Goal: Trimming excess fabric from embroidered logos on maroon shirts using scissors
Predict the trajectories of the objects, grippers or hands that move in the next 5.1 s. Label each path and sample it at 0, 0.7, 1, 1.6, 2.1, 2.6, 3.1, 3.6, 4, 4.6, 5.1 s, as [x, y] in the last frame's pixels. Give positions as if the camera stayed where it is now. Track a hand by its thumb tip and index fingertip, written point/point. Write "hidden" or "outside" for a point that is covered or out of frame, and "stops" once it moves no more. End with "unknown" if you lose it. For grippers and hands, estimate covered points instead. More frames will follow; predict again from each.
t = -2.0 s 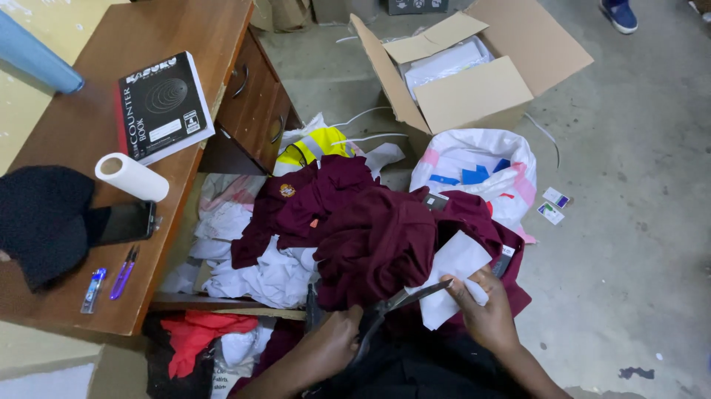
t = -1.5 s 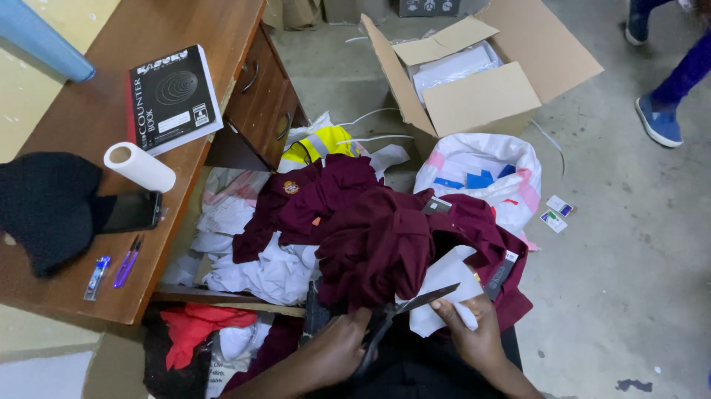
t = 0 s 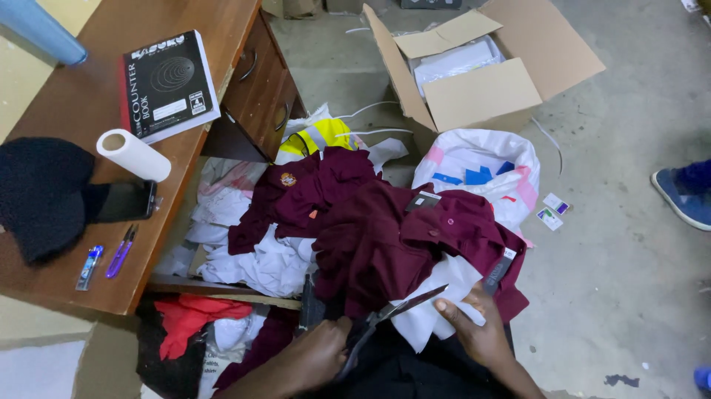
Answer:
large black-handled scissors: [380, 316] [376, 301] [374, 301] [380, 313] [382, 315] [385, 239] [236, 248] [233, 282] [324, 245] [266, 245] [382, 230]
maroon embroidered polo shirt: [369, 249] [375, 250] [380, 249] [384, 256] [379, 258] [367, 250] [323, 274] [263, 362] [283, 343] stops
maroon embroidered polo shirt: [467, 235] [467, 235] [467, 235] [467, 235] [467, 235] [467, 235] [467, 235] [467, 235] [467, 235] [422, 264] [454, 243]
white embroidery backing piece: [439, 301] [427, 323] [428, 322] [447, 308] [421, 316] [417, 309] [458, 317] [406, 296] [359, 266] hidden hidden
left hand: [344, 354]/[345, 346] [341, 334]/[344, 326] [332, 308]/[336, 293] [337, 340]/[341, 332] [343, 348]/[346, 341] [392, 273]/[365, 248] [278, 292]/[274, 267] [256, 310]/[257, 294] [343, 276]/[343, 267] [276, 253]/[268, 262] [402, 270]/[400, 257]
right hand: [440, 304]/[450, 318] [430, 311]/[427, 305] [464, 277]/[432, 283] [442, 298]/[444, 300] [414, 316]/[417, 318] [431, 296]/[425, 286] [485, 287]/[479, 273] [430, 269]/[418, 282] [364, 296]/[370, 252] [479, 267]/[490, 276] [416, 286]/[404, 276]

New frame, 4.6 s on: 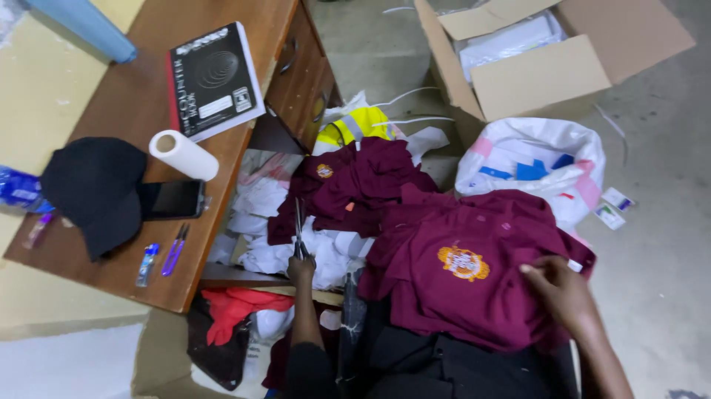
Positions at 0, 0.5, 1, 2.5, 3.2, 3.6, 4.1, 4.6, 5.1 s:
large black-handled scissors: [299, 243] [421, 230] [460, 250] [404, 229] [404, 225] [456, 263] [434, 315] [447, 291] [446, 282]
maroon embroidered polo shirt: [472, 272] [494, 255] [494, 273] [469, 248] [469, 263] [459, 246] [449, 242] [438, 244] [420, 242]
white embroidery backing piece: hidden hidden [523, 317] [489, 253] [482, 237] [521, 235] [507, 224] [494, 238] [476, 246]
left hand: [309, 250]/[302, 259] [443, 271]/[440, 257] [471, 315]/[497, 280] [441, 267]/[434, 262] [430, 263]/[441, 266] [468, 305]/[467, 295] [423, 364]/[415, 354] [440, 333]/[429, 328] [451, 321]/[440, 318]
right hand: [526, 266]/[538, 276] [459, 288]/[447, 278] [486, 286]/[477, 277] [517, 281]/[521, 254] [494, 257]/[490, 275] [520, 264]/[508, 249] [502, 255]/[491, 273] [486, 274]/[468, 281] [467, 287]/[460, 298]

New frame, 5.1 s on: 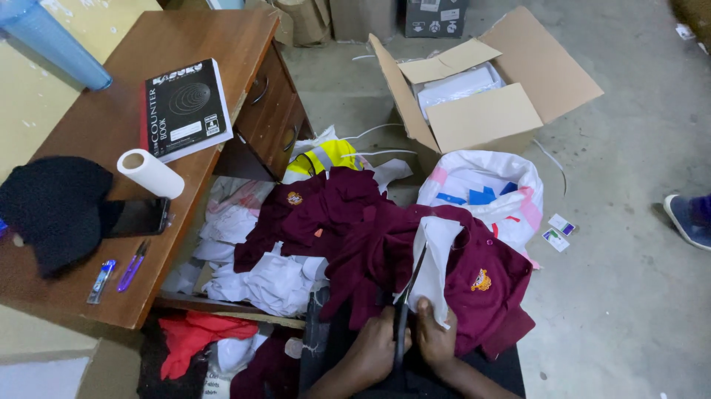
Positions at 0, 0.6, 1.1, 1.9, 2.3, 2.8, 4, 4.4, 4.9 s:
large black-handled scissors: [404, 297] [380, 298] [381, 317] [395, 315] [390, 311] [377, 317] [384, 321] [386, 318] [381, 317]
maroon embroidered polo shirt: [378, 255] [390, 248] [399, 260] [384, 262] [385, 263] [389, 261] [377, 261] stops
white embroidery backing piece: [433, 264] [442, 293] [471, 283] [453, 284] [448, 298] [471, 300] [446, 304] [439, 309] [427, 317]
left hand: [408, 335]/[399, 333] [344, 314]/[342, 297] [351, 346]/[348, 342] [367, 355]/[366, 344] [360, 340]/[358, 333] [343, 342]/[346, 328] [350, 359]/[354, 346] [353, 363]/[352, 356] [350, 351]/[353, 342]
right hand: [424, 302]/[418, 314] [468, 276]/[445, 270] [465, 288]/[467, 294] [439, 308]/[436, 312] [445, 312]/[449, 294] [470, 295]/[465, 292] [437, 322]/[434, 319] [424, 330]/[423, 325] [421, 325]/[419, 323]

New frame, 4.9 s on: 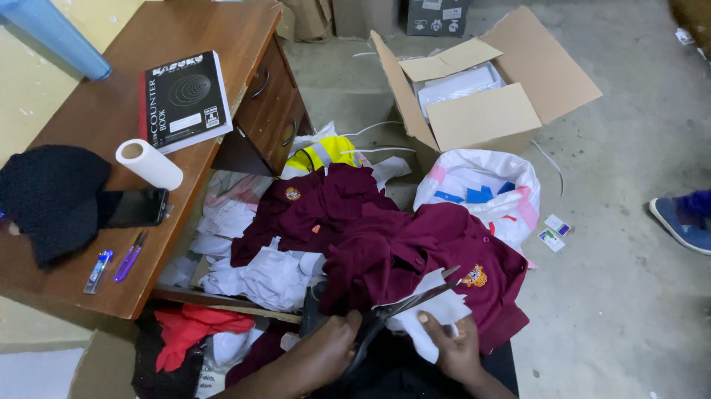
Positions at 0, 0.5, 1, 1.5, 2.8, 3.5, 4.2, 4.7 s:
large black-handled scissors: [382, 313] [378, 315] [381, 323] [377, 326] [231, 257] [356, 266] [280, 265] [397, 264]
maroon embroidered polo shirt: [375, 257] [387, 257] [383, 263] [383, 262] [352, 276] [296, 348] stops
maroon embroidered polo shirt: [480, 264] [480, 264] [480, 264] [480, 264] [480, 264] [480, 264] [441, 268] [433, 255]
white embroidery backing piece: [429, 313] [440, 329] [433, 321] [417, 328] [460, 339] [385, 310] hidden hidden
left hand: [351, 346]/[355, 337] [333, 330]/[342, 316] [342, 357]/[340, 347] [337, 364]/[335, 355] [273, 288]/[270, 288] [364, 316]/[364, 296] [287, 283]/[273, 283] [403, 297]/[403, 284]
right hand: [422, 321]/[420, 319] [451, 302]/[447, 294] [436, 313]/[440, 314] [420, 324]/[428, 329] [471, 298]/[467, 306] [403, 285]/[406, 292] [498, 271]/[516, 269] [410, 323]/[409, 315]

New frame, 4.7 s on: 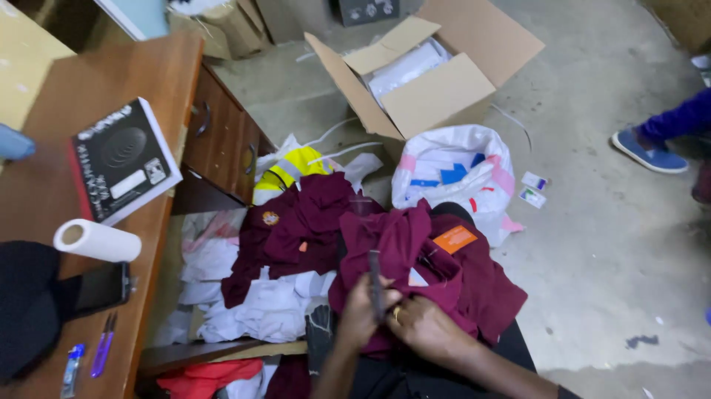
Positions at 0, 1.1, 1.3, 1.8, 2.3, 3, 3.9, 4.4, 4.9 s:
large black-handled scissors: [374, 266] [342, 267] [382, 270] [322, 263] [366, 257] [344, 245] [405, 357] [384, 350] [392, 315]
maroon embroidered polo shirt: [394, 260] [416, 266] [424, 270] [405, 273] [396, 251] [403, 236] [400, 272] [383, 273] [375, 268]
white embroidery backing piece: hidden [410, 328] [432, 344] [409, 282] [448, 271] [413, 284] [464, 247] [447, 242] [449, 242]
left hand: [387, 297]/[385, 284] [351, 334]/[365, 308] [352, 303]/[358, 285] [345, 267]/[336, 262] [402, 281]/[399, 272] [372, 287]/[364, 285] [389, 398]/[386, 388] [360, 388]/[364, 385] [388, 353]/[382, 348]
right hand: [397, 323]/[395, 315] [415, 300]/[405, 307] [430, 286]/[421, 295] [430, 276]/[424, 267] [483, 245]/[469, 246] [456, 278]/[453, 260] [480, 264]/[468, 252] [458, 267]/[452, 252] [431, 288]/[436, 268]

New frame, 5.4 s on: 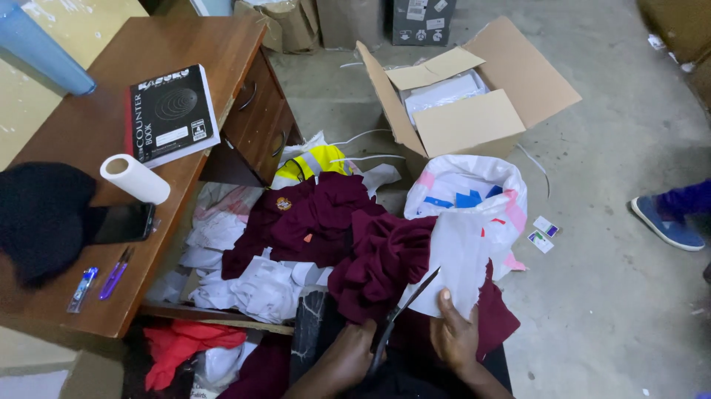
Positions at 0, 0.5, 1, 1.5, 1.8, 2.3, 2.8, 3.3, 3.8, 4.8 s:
large black-handled scissors: [394, 313] [398, 309] [399, 307] [386, 305] [381, 302] [386, 321] [397, 319] [402, 321] [394, 321] [403, 325]
maroon embroidered polo shirt: [380, 266] [376, 264] [377, 270] [374, 264] [393, 258] [406, 264] [404, 265] stops
white embroidery backing piece: [455, 264] [451, 268] [432, 282] [420, 280] [438, 299] [471, 305] [469, 313] [452, 320] [458, 320] [459, 324]
left hand: [384, 352]/[375, 349] [387, 345]/[380, 343] [400, 352]/[390, 347] [379, 342]/[380, 341] [346, 319]/[345, 308] [364, 349]/[358, 344] [372, 348]/[370, 344] [384, 357]/[380, 344] [351, 327]/[357, 315] [381, 365]/[376, 356]
right hand: [433, 301]/[442, 284] [431, 307]/[430, 293] [425, 316]/[421, 303] [420, 316]/[415, 304] [465, 281]/[437, 273] [459, 297]/[470, 292] [449, 317]/[460, 288] [429, 328]/[433, 309] [481, 302]/[466, 293] [448, 323]/[457, 328]

